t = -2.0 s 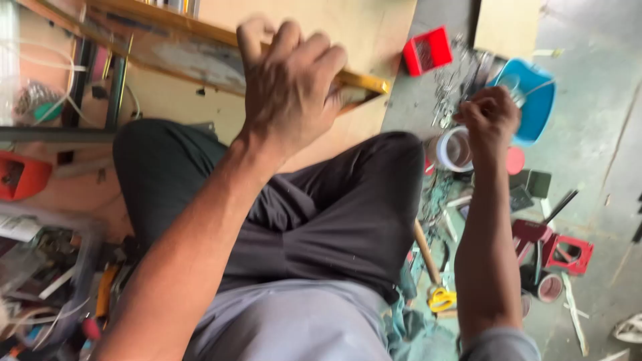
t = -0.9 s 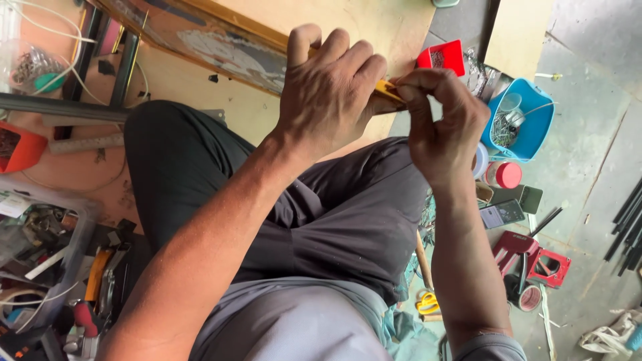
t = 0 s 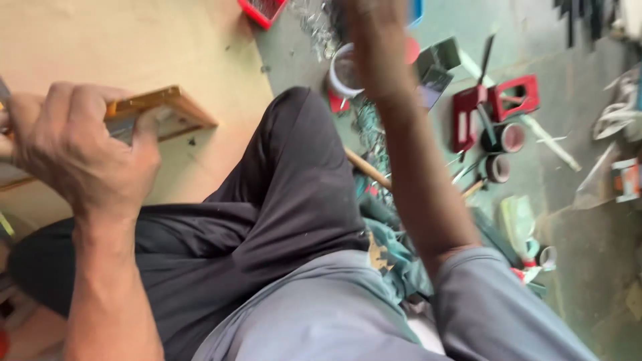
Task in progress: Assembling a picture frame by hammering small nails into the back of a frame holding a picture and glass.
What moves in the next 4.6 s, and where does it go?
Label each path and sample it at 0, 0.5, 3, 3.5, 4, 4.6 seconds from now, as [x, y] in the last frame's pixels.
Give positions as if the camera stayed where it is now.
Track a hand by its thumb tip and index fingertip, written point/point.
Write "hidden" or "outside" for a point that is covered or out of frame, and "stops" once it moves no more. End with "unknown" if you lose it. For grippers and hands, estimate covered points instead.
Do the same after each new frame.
gold picture frame with portrait: [120, 125] [0, 177] outside [6, 178] [19, 166] outside
wooden-handled claw hammer: [371, 170] hidden [176, 93] [162, 110] [140, 106] [163, 117]
left hand: [133, 141]/[121, 136] [111, 132]/[101, 108] [137, 109]/[101, 103] unknown
right hand: [352, 26]/outside [350, 160]/[342, 149] [258, 112]/[243, 65] [263, 113]/[226, 87] [232, 105]/[208, 73] [245, 119]/[208, 98]

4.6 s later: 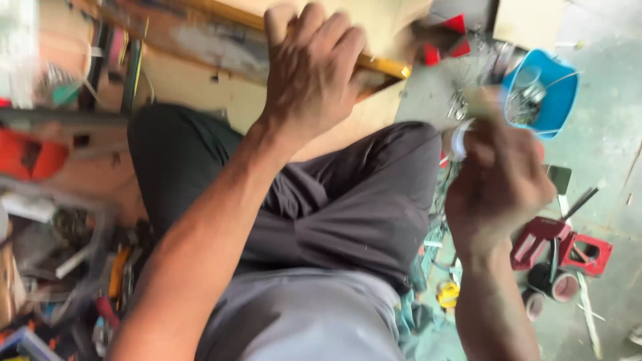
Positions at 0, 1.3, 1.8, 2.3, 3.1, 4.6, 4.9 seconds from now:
gold picture frame with portrait: [231, 42] hidden [329, 53] [315, 48] [316, 52] [277, 48] [278, 46]
wooden-handled claw hammer: [480, 95] [444, 250] [448, 225] [448, 225] [448, 225] hidden hidden
right hand: [463, 128]/[463, 97] [428, 227]/[436, 222] [453, 98]/[452, 101] [455, 98]/[454, 96] [492, 85]/[499, 71] [295, 13]/[298, 18] [329, 36]/outside

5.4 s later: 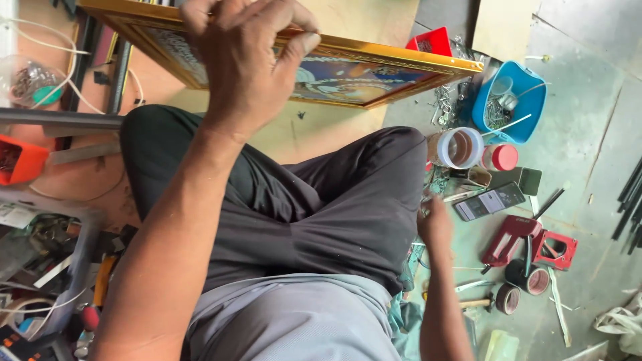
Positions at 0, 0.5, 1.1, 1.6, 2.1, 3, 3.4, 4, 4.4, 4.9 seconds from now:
gold picture frame with portrait: [301, 62] [306, 66] [305, 62] [300, 66] [305, 67] [307, 75] [310, 72] [315, 67] [328, 67] [337, 61]
wooden-handled claw hammer: [426, 209] [439, 205] [489, 142] [409, 47] [360, 63] [387, 76] [444, 61] [361, 66] [457, 200] [439, 237]
left hand: [309, 36]/[305, 39] [305, 34]/[306, 35] [305, 25]/[298, 28] [294, 29]/[288, 29] [299, 35]/[293, 33] [301, 51]/[286, 34] unknown
right hand: [428, 203]/[430, 196] [445, 215]/[451, 203] [459, 170]/[473, 146] [420, 106]/[428, 79] [420, 104]/[428, 70] [415, 118]/[418, 84] [421, 108]/[416, 72] [407, 102]/[402, 70] [446, 217]/[458, 215] [445, 168]/[449, 164]

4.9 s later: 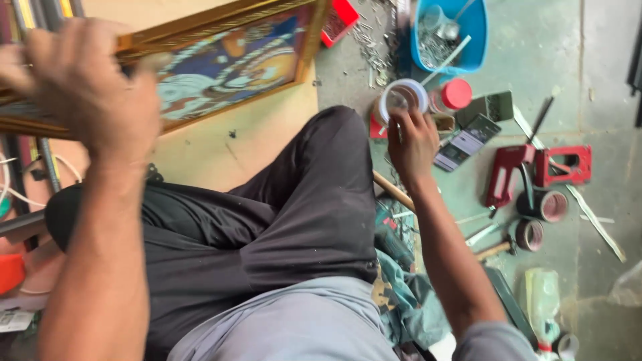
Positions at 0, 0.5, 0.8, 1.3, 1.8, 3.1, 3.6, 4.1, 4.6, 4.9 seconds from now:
gold picture frame with portrait: [186, 72] [220, 60] [209, 73] [158, 79] [142, 89] hidden hidden hidden hidden [116, 92]
wooden-handled claw hammer: [394, 192] [394, 192] [394, 192] [394, 192] [394, 192] [394, 192] [394, 192] [414, 203] [265, 148] outside
left hand: [128, 76]/[119, 61] [66, 108]/[50, 98] [19, 136]/[11, 114] [35, 108]/[14, 108] [53, 106]/[17, 97] unknown
right hand: [390, 121]/[392, 115] [376, 56]/[379, 57] [387, 54]/[387, 50] outside outside unknown

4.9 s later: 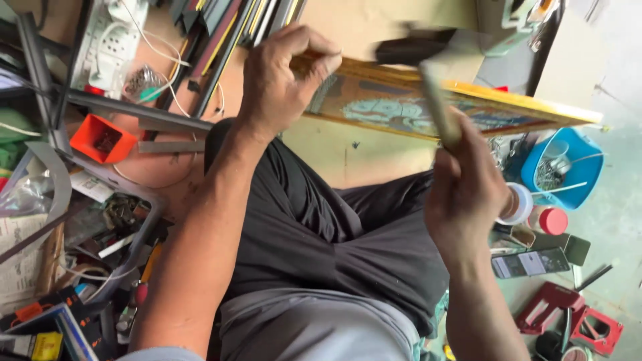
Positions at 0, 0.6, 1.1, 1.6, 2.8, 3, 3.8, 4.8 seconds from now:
gold picture frame with portrait: [421, 100] [414, 110] [428, 97] [426, 120] [428, 101] [430, 109] [429, 116] [394, 54]
wooden-handled claw hammer: [437, 102] [403, 92] [482, 91] [520, 136] [461, 112] [451, 109] [507, 246] hidden
small nail: [340, 56] [347, 61] [348, 49] [339, 80] [340, 59] hidden hidden hidden
left hand: [339, 59]/[334, 58] [342, 58]/[334, 55] [338, 61]/[330, 57] [342, 89]/[330, 64] [340, 80]/[327, 55] [343, 75]/[329, 55] [389, 85]/[388, 77] outside
right hand: [453, 150]/[465, 123] [455, 137]/[473, 102] [437, 142]/[443, 114] [459, 146]/[478, 118] [441, 133]/[440, 103] [432, 130]/[434, 97] [476, 250]/[486, 251] [450, 109]/[449, 102]

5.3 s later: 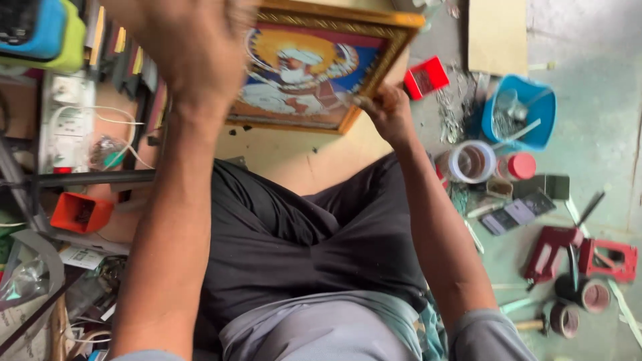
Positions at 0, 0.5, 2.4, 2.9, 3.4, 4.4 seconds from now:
gold picture frame with portrait: [296, 72] [287, 68] hidden hidden hidden [215, 74]
right hand: [354, 100]/[359, 93] [338, 120]/[341, 113] [470, 107]/[466, 104] [505, 78]/[505, 82] [483, 45]/[492, 33] [320, 33]/[325, 37]

